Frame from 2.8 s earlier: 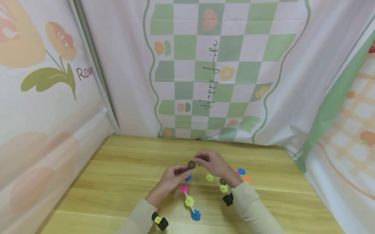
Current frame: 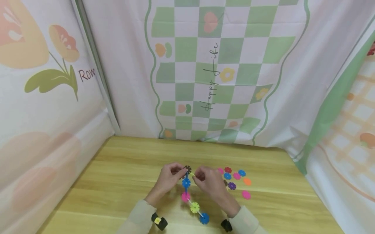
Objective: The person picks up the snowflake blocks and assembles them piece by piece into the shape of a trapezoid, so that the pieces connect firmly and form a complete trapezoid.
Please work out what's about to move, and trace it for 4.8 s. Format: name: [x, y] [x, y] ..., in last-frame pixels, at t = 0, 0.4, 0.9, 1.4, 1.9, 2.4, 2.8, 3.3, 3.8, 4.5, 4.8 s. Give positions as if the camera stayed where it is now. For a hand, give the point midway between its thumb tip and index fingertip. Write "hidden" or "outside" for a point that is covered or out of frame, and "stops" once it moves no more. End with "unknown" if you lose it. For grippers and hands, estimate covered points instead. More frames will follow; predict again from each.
multicolored snowflake block chain: [187, 197] [187, 197] [188, 198] [198, 195] [198, 191] [198, 188] [197, 187] stops
yellow snowflake block: [225, 190] [225, 190] [225, 190] [225, 190] [225, 190] [224, 191] [225, 192] [222, 180] [206, 173] [196, 173] [196, 173]
right hand: [202, 178] [202, 178] [200, 178] [199, 177] [227, 180] [229, 191] [231, 192] [231, 180] [215, 173] [206, 175] [206, 175]

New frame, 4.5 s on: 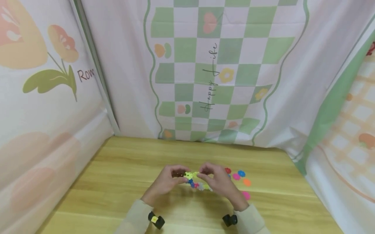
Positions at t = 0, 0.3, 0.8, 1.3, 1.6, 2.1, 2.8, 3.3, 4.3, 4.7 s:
brown snowflake block: [221, 184] [221, 184] [221, 184] [221, 184] [221, 184] [221, 184] [221, 180] [210, 176] [198, 176] [198, 177]
right hand: [205, 176] [205, 176] [204, 176] [202, 177] [203, 178] [225, 175] [229, 181] [219, 175] [208, 175] [208, 176]

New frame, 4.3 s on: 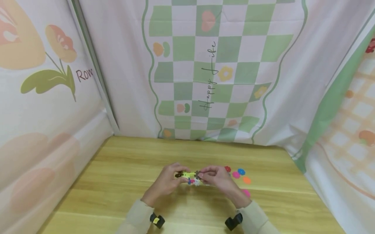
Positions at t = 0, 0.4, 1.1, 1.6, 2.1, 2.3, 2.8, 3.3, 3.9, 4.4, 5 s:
yellow snowflake block: [192, 174] [191, 175] [187, 176] [184, 176] [183, 175] [183, 175] [183, 175] [181, 174] [180, 174] hidden hidden
brown snowflake block: [198, 175] [198, 176] [193, 176] [192, 176] [190, 174] [190, 175] stops
pink snowflake block: [219, 170] [219, 170] [219, 170] [219, 170] [219, 170] [219, 169] [210, 167] [197, 170] [195, 172] stops
right hand: [207, 174] [207, 174] [204, 174] [219, 162] [226, 171] [226, 171] [218, 168] [206, 172] [202, 174] stops

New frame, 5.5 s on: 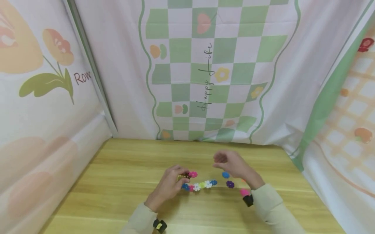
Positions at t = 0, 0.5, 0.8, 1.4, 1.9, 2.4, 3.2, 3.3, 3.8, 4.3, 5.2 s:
pink snowflake block: [193, 174] [193, 173] [193, 173] [192, 173] [191, 172] [192, 173] [192, 174] [192, 174] [189, 177] [184, 176] [183, 173]
blue snowflake block: [226, 175] [225, 175] [224, 174] [216, 169] [203, 170] [199, 171] [198, 172] [198, 172] [194, 174] [189, 171] [187, 169]
right hand: [221, 164] [233, 174] [232, 176] [225, 171] [212, 172] [209, 172] [207, 174] [207, 173] [204, 174] [218, 160] [232, 168]

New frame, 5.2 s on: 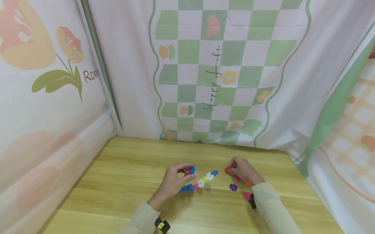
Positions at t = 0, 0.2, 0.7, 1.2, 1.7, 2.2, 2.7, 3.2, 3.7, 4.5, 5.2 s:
red snowflake block: [228, 170] [224, 166] [204, 161] [197, 166] [194, 167] stops
purple snowflake block: [233, 187] [233, 187] [233, 187] [233, 187] [233, 187] [233, 187] [233, 187] [233, 187] [229, 174] [204, 164] [200, 166]
right hand: [236, 171] [232, 165] [213, 160] [205, 165] [202, 167] [224, 163] [240, 183] [239, 189] [236, 173] [212, 162] [209, 164]

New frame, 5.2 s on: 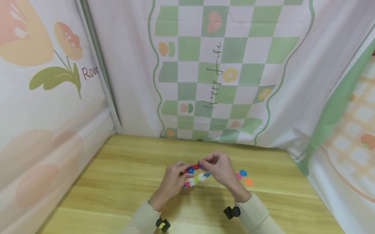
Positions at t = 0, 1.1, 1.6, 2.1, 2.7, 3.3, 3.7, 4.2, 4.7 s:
multicolored snowflake block chain: [189, 183] [190, 192] [191, 197] [191, 198] [189, 198] [188, 197] [187, 198] [196, 203] [197, 213]
yellow snowflake block: hidden [176, 198] [175, 201] [175, 202] [173, 201] [171, 200] [175, 205] [181, 211] [184, 225]
yellow snowflake block: hidden [178, 193] [178, 196] [178, 197] [176, 197] [175, 196] [179, 200] [184, 205] [186, 217]
brown snowflake block: hidden hidden hidden hidden hidden hidden hidden [187, 198] [188, 209]
pink snowflake block: [186, 172] hidden [186, 185] [185, 186] [184, 185] [184, 185] [187, 188] [190, 192] [190, 200]
blue snowflake block: [191, 170] hidden hidden hidden hidden hidden hidden [193, 186] [191, 194]
red snowflake block: [196, 167] [189, 169] [188, 170] [189, 171] [187, 170] [188, 171] [191, 175] [195, 179] [192, 187]
purple snowflake block: [200, 165] [194, 165] [193, 167] [194, 168] [193, 168] [192, 169] [192, 169] [198, 174] [194, 179]
pink snowflake block: [248, 195] [248, 195] [248, 194] [233, 177] [205, 163] [197, 164] [195, 166] [199, 167] [196, 173]
right hand: [209, 162] [239, 174] [255, 196] [241, 177] [213, 162] [205, 164] [204, 165] [207, 166] [216, 166]

